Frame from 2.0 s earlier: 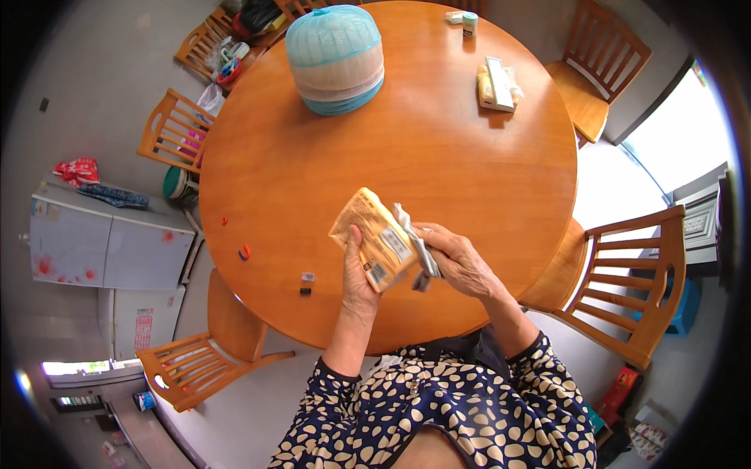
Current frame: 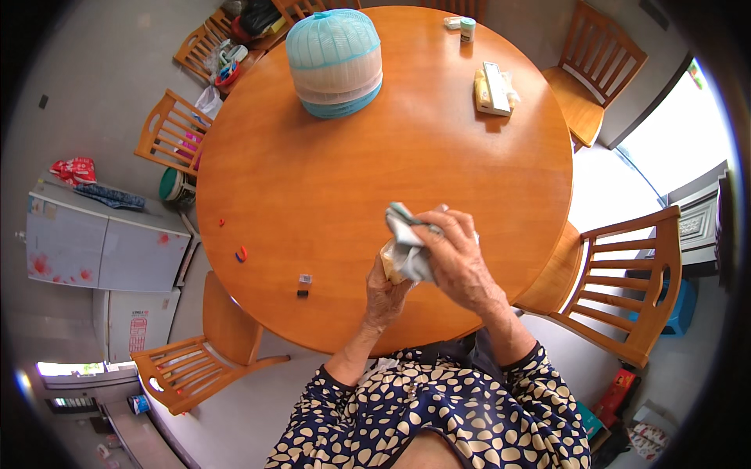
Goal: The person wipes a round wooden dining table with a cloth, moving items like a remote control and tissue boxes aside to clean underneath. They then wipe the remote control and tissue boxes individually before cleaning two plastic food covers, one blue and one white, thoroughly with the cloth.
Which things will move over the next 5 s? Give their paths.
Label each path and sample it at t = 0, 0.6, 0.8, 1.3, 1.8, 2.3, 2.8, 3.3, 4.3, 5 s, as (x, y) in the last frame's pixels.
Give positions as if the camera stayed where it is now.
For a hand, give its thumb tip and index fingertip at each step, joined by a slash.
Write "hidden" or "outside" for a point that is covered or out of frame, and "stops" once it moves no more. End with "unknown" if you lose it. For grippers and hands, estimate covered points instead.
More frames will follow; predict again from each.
gray cleaning cloth: (410, 244) (427, 268) (437, 289) (427, 293) (448, 214) (467, 248) (495, 199) (502, 191) (522, 194) (521, 197)
yellow tissue pack: (392, 263) (394, 253) (391, 260) (401, 240) (413, 216) (442, 202) (472, 219) (481, 214) (453, 121) (435, 113)
left hand: (400, 261)/(399, 241) (370, 241)/(400, 228) (368, 247)/(400, 237) (373, 231)/(403, 213) (392, 213)/(422, 208) (421, 196)/(430, 196) (480, 218)/(463, 199) (489, 215)/(473, 199) (458, 139)/(448, 116) (448, 129)/(439, 106)
right hand: (431, 254)/(418, 229) (430, 254)/(418, 254) (441, 266)/(430, 270) (423, 252)/(412, 247) (464, 225)/(468, 196) (472, 260)/(470, 236) (504, 211)/(499, 188) (515, 195)/(505, 177) (530, 195)/(529, 183) (528, 204)/(525, 189)

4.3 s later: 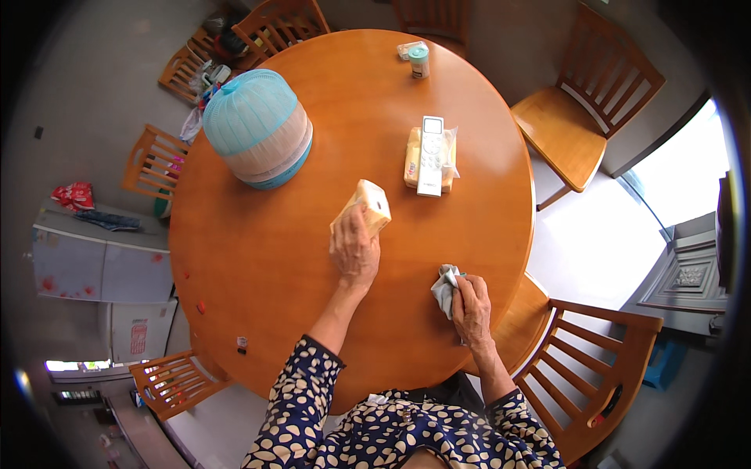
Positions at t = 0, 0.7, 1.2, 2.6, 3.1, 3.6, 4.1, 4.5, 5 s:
gray cleaning cloth: (446, 291) (448, 290) (453, 289) (317, 193) (308, 312) (305, 317) (322, 374) (446, 385) (470, 342)
yellow tissue pack: (365, 211) (360, 187) (370, 164) (366, 171) stops
blue plastic food cover: (250, 111) (250, 111) (250, 111) (249, 133) (249, 235) (231, 272) (213, 316) (368, 336) (368, 333)
stack of white plastic food covers: (273, 152) (273, 152) (273, 152) (274, 185) (266, 245) (249, 275) (241, 275) stops
left hand: (377, 225)/(360, 204) (378, 201)/(367, 176) (396, 163)/(370, 146) (219, 173)/(234, 162) (216, 265)/(231, 252) (195, 282)/(216, 263) (172, 344)/(183, 292) (325, 354)/(324, 319) (357, 367)/(318, 332)
right hand: (458, 291)/(457, 278) (456, 298)/(455, 282) (461, 300)/(459, 283) (305, 169)/(308, 145) (309, 290)/(311, 251) (296, 295)/(292, 261) (310, 334)/(315, 307) (444, 344)/(443, 324) (481, 329)/(477, 313)

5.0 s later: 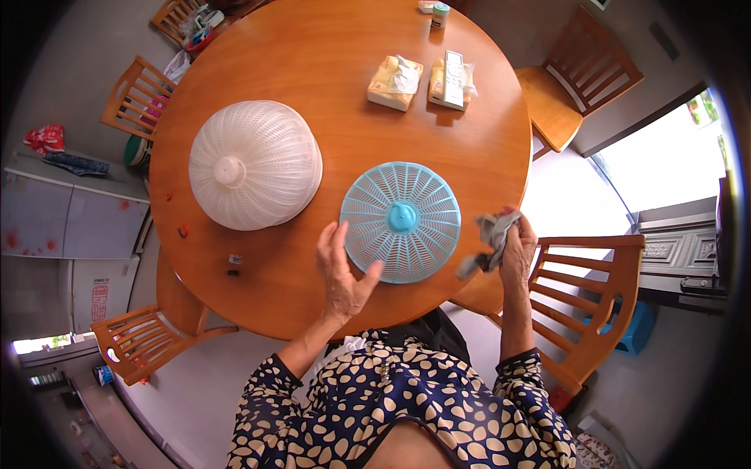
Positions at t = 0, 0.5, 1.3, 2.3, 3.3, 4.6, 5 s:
gray cleaning cloth: (492, 239) (429, 195) (408, 177) (374, 163) (356, 184) (420, 163) (424, 202)
left hand: (385, 264)/(345, 222) (425, 272)/(401, 208) (427, 277)/(400, 214) (431, 278)/(400, 218) (434, 281)/(410, 221) (435, 282)/(410, 219) (432, 278)/(406, 212)
right hand: (502, 224)/(497, 209) (432, 221)/(429, 197) (418, 186)/(409, 171) (383, 163)/(374, 161) (368, 182)/(356, 179) (430, 164)/(420, 158) (427, 231)/(420, 211)

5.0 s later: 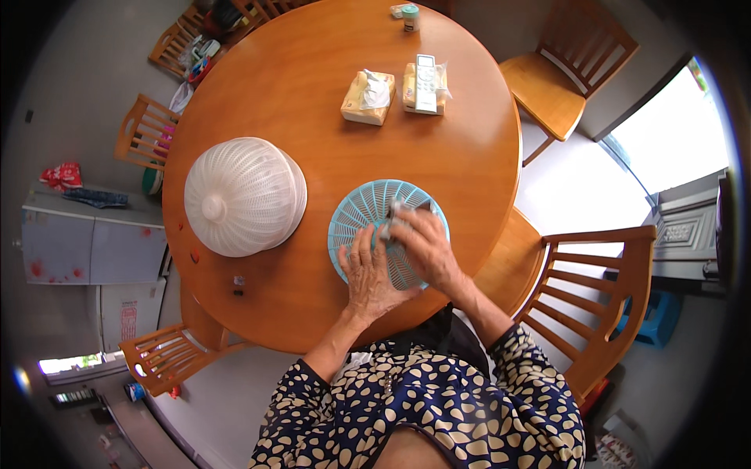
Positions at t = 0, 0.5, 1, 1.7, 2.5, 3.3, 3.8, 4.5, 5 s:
gray cleaning cloth: (399, 217) (432, 207) (427, 201) (429, 205) (411, 222) (437, 232) (431, 180) (416, 190) (420, 213)
blue plastic food cover: (387, 236) (387, 234) (394, 223) (395, 221) hidden (396, 212) (397, 214) (394, 216) (398, 220)
left hand: (419, 290)/(383, 229) (407, 289)/(382, 224) (384, 279)/(387, 221) (402, 279)/(390, 212) unknown
right hand: (406, 245)/(394, 227) (427, 230)/(429, 213) (429, 223)/(424, 206) (427, 225)/(425, 208) (406, 250)/(403, 235) (430, 250)/(441, 229) (439, 189)/(436, 173) (413, 216)/(406, 202) (410, 244)/(406, 227)

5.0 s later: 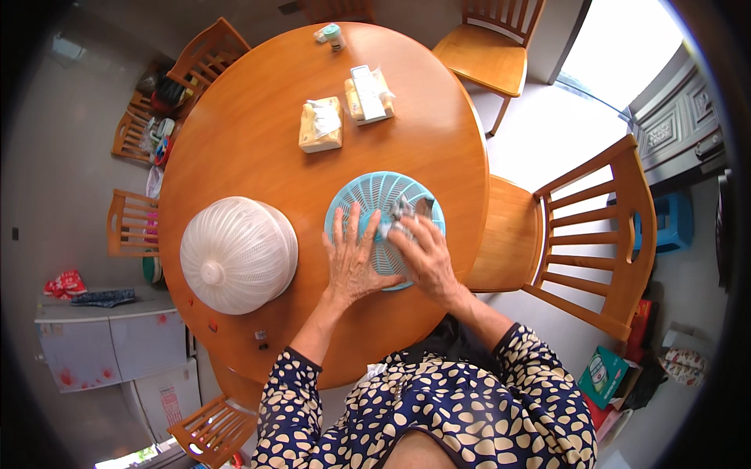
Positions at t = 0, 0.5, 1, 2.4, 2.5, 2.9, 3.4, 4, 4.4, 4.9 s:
gray cleaning cloth: (401, 216) (415, 190) (394, 234) (417, 183) (423, 189) (415, 242) (380, 184) (398, 231) (392, 184) (410, 221)
left hand: (403, 277)/(377, 213) (411, 287)/(373, 231) (410, 279)/(368, 230) (411, 282)/(370, 226) (411, 281)/(370, 226) (413, 277)/(372, 227) (414, 283)/(370, 228) (409, 276)/(372, 227) (403, 280)/(376, 220) (397, 288)/(377, 220)
right hand: (403, 249)/(393, 234) (426, 197)/(420, 185) (398, 266)/(388, 249) (426, 191)/(425, 179) (427, 202)/(429, 186) (411, 271)/(406, 248) (391, 188)/(384, 175) (401, 260)/(393, 243) (401, 200)/(395, 180) (414, 245)/(410, 226)

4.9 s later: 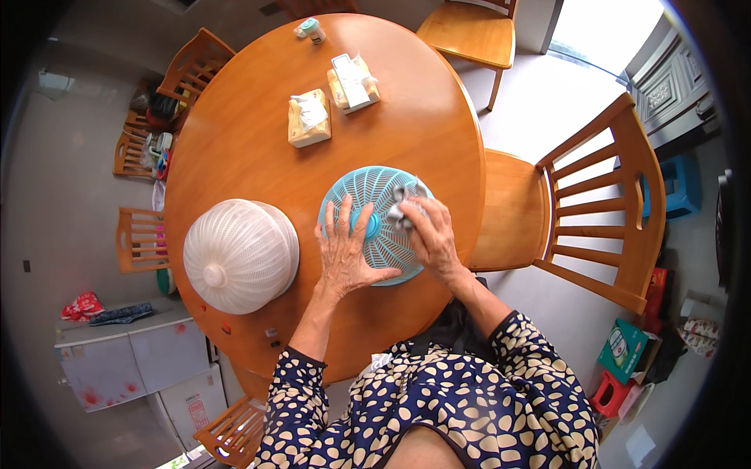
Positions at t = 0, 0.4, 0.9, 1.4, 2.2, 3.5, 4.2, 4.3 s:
gray cleaning cloth: (404, 203) (400, 183) (413, 205) (375, 192) (353, 188) (386, 236) (376, 237) (375, 206)
blue plastic food cover: (377, 225) (369, 236) (365, 230) (361, 233) (369, 233) (372, 225) (363, 246) (361, 246)
left hand: (399, 273)/(370, 206) (403, 264)/(349, 220) (405, 267)/(350, 225) (408, 261)/(348, 221) (410, 278)/(350, 227) (402, 273)/(351, 217) (402, 283)/(352, 236) (402, 287)/(352, 238)
right hand: (411, 227)/(403, 207) (410, 194)/(409, 179) (417, 222)/(416, 203) (391, 217)/(375, 203) (373, 203)/(357, 191) (404, 253)/(389, 243) (383, 253)/(383, 237) (388, 219)/(386, 198)

